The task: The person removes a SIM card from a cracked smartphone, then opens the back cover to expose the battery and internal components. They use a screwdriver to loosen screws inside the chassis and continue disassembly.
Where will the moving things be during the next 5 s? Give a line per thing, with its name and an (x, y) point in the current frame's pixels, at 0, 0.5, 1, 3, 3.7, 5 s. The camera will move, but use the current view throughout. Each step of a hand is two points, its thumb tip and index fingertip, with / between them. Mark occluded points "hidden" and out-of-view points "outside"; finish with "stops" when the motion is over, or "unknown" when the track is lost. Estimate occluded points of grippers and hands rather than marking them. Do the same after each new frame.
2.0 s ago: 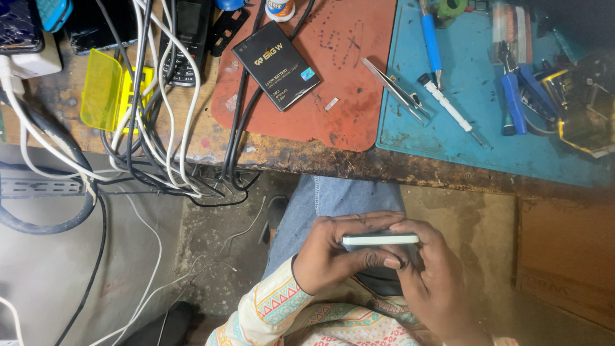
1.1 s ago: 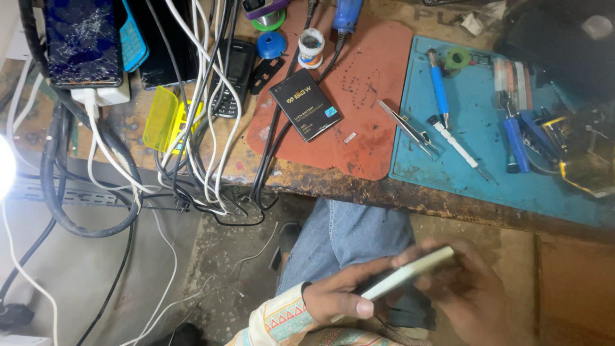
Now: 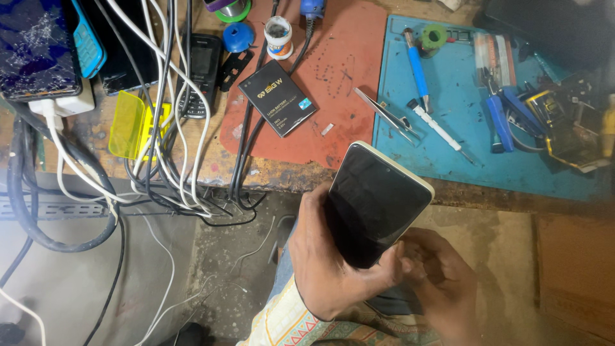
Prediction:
pale green smartphone: (375, 204) (373, 201) (367, 182) hidden hidden hidden
black smartphone with cracked screen: (35, 46) (35, 46) (35, 46) (53, 30) (57, 42) (200, 194)
white charging cable: (77, 168) (77, 168) (77, 168) (77, 168) (77, 168) (232, 276)
left hand: (394, 247)/(334, 182) (394, 234)/(334, 179) (382, 215)/(349, 165) (123, 70)/(3, 46) (104, 62)/(54, 51) (224, 217)/(204, 183)
right hand: (402, 260)/(406, 235) (395, 263)/(397, 238) (390, 248)/(389, 217) unknown

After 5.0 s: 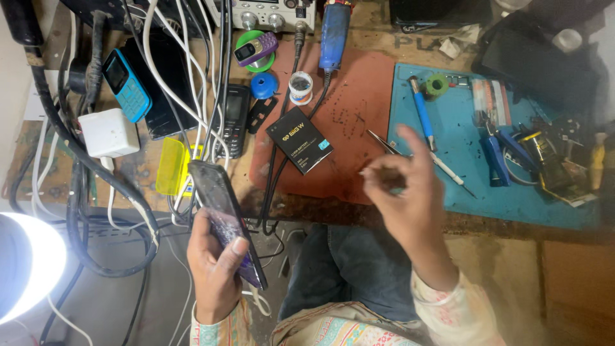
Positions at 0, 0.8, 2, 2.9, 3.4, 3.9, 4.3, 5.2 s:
black smartphone with cracked screen: (227, 225) (293, 175) (316, 228) (317, 214) (301, 203) (305, 175) (339, 166) (349, 144)
white charging cable: (259, 303) (332, 285) (289, 296) (289, 296) hidden hidden hidden hidden
left hand: (245, 242)/(225, 209) (280, 200)/(323, 173) (308, 216)/(337, 204) (257, 286)/(257, 267) (319, 213)/(312, 161) (329, 190)/(318, 138) (354, 183)/(333, 143) (365, 162)/(347, 133)
right hand: (378, 180)/(409, 136) (362, 259)/(356, 241) (359, 256)/(361, 229) (359, 246)/(369, 226) (340, 253)/(352, 226) (613, 274)/(582, 186) (329, 308)/(322, 299) (199, 278)/(210, 274)

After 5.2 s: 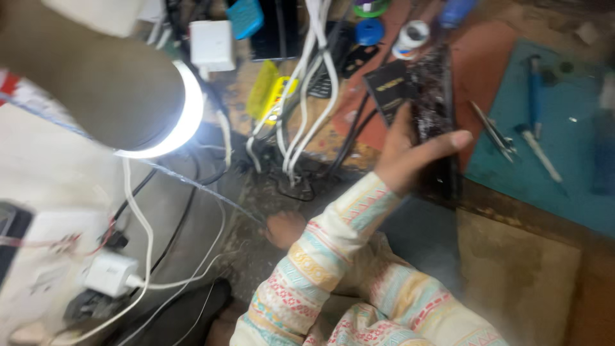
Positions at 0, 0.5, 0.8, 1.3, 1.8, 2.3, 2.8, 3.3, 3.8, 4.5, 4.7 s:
black smartphone with cracked screen: (434, 120) (409, 130) (418, 131) (401, 117) (403, 116) (405, 114) (389, 95) (422, 89) (424, 87) (421, 84) (419, 84)
blue-grey string: (159, 168) (271, 205) (297, 195) (303, 178) (303, 174) (298, 161) (214, 166) hidden hidden hidden hidden
left hand: (459, 137)/(438, 107) (422, 141)/(422, 97) (433, 148)/(421, 102) (439, 158)/(400, 95) (441, 158)/(396, 90) (445, 154)/(392, 87) (432, 132)/(366, 70) (458, 118)/(392, 54) (458, 118)/(394, 49) (456, 114)/(387, 49) (454, 115)/(387, 49)
right hand: (246, 217)/(254, 217) (453, 272)/(458, 265) (488, 261)/(505, 252) (458, 207)/(474, 191) (451, 197)/(464, 179) (451, 189)/(458, 175) (386, 258)/(390, 232) (449, 165)/(449, 147) (444, 158)/(441, 146) (456, 147)/(447, 146) (458, 147)/(449, 141)

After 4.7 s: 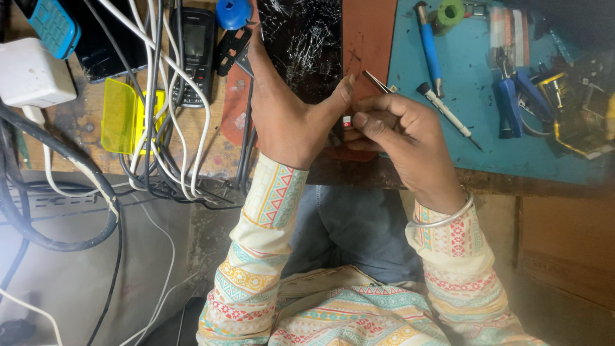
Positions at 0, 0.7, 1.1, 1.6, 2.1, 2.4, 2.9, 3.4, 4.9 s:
black smartphone with cracked screen: (303, 58) (307, 57) (293, 61) (299, 86) (290, 84) (290, 89) (316, 91) (321, 94) (326, 94)
SIM tray with red and white SIM card: (348, 122) (348, 125) (373, 90) (370, 9) (377, 6) stops
left hand: (349, 84)/(254, 23) (353, 86)/(259, 23) (339, 81)/(266, 28) (347, 109)/(284, 51) (334, 112)/(282, 56) (332, 117)/(285, 60) (321, 103)/(314, 60) (336, 110)/(315, 59) (336, 108)/(316, 57)
right hand: (363, 118)/(354, 112) (361, 127)/(352, 118) (384, 88)/(380, 80) (375, 3)/outside (395, 64)/(396, 39) (355, 170)/(364, 129) (376, 181)/(396, 135) (370, 182)/(396, 130) (372, 172)/(400, 111)

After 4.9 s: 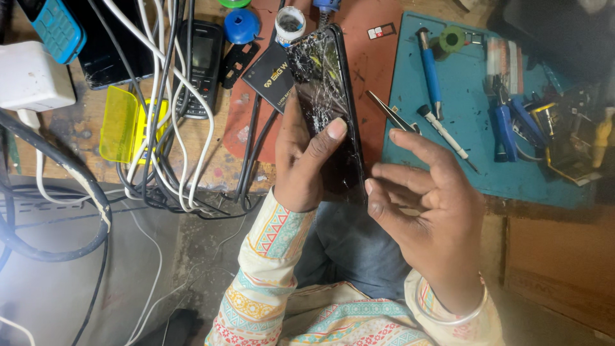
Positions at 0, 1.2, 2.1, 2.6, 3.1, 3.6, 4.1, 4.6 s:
black smartphone with cracked screen: (329, 111) (342, 116) (343, 117) (344, 124) (345, 124) (317, 105) (439, 101) (390, 120)
left hand: (339, 126)/(320, 75) (361, 134)/(329, 72) (361, 135)/(329, 73) (364, 145)/(331, 77) (366, 153)/(331, 79) (318, 108)/(317, 78) (389, 158)/(287, 73) (404, 166)/(363, 73)
right hand: (372, 190)/(401, 132) (370, 190)/(384, 142) (368, 182)/(376, 149) (366, 183)/(380, 126) (362, 186)/(380, 131) (371, 199)/(379, 160) (487, 127)/(498, 98) (461, 153)/(455, 116)

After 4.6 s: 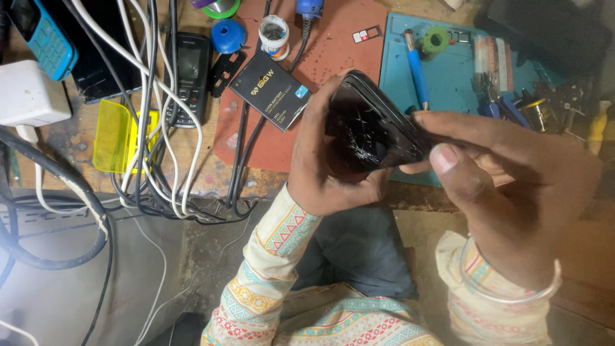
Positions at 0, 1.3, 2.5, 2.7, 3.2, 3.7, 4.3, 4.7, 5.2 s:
black smartphone with cracked screen: (373, 123) (369, 108) (400, 140) (396, 113) (389, 109) (387, 109) (382, 122) (384, 122) (379, 127)
left hand: (391, 168)/(345, 78) (381, 169)/(338, 81) (364, 185)/(380, 166) (351, 196)/(363, 177) (350, 201)/(352, 176) (348, 196)/(351, 171) (351, 178)/(353, 165) (351, 174)/(352, 147) (347, 164)/(348, 155)
right hand: (441, 153)/(436, 117) (418, 98)/(422, 65) (444, 95)/(434, 60) (432, 68)/(423, 42) (426, 66)/(419, 37) (417, 70)/(415, 42) (402, 77)/(408, 52) (401, 78)/(409, 51) (392, 86)/(408, 55)

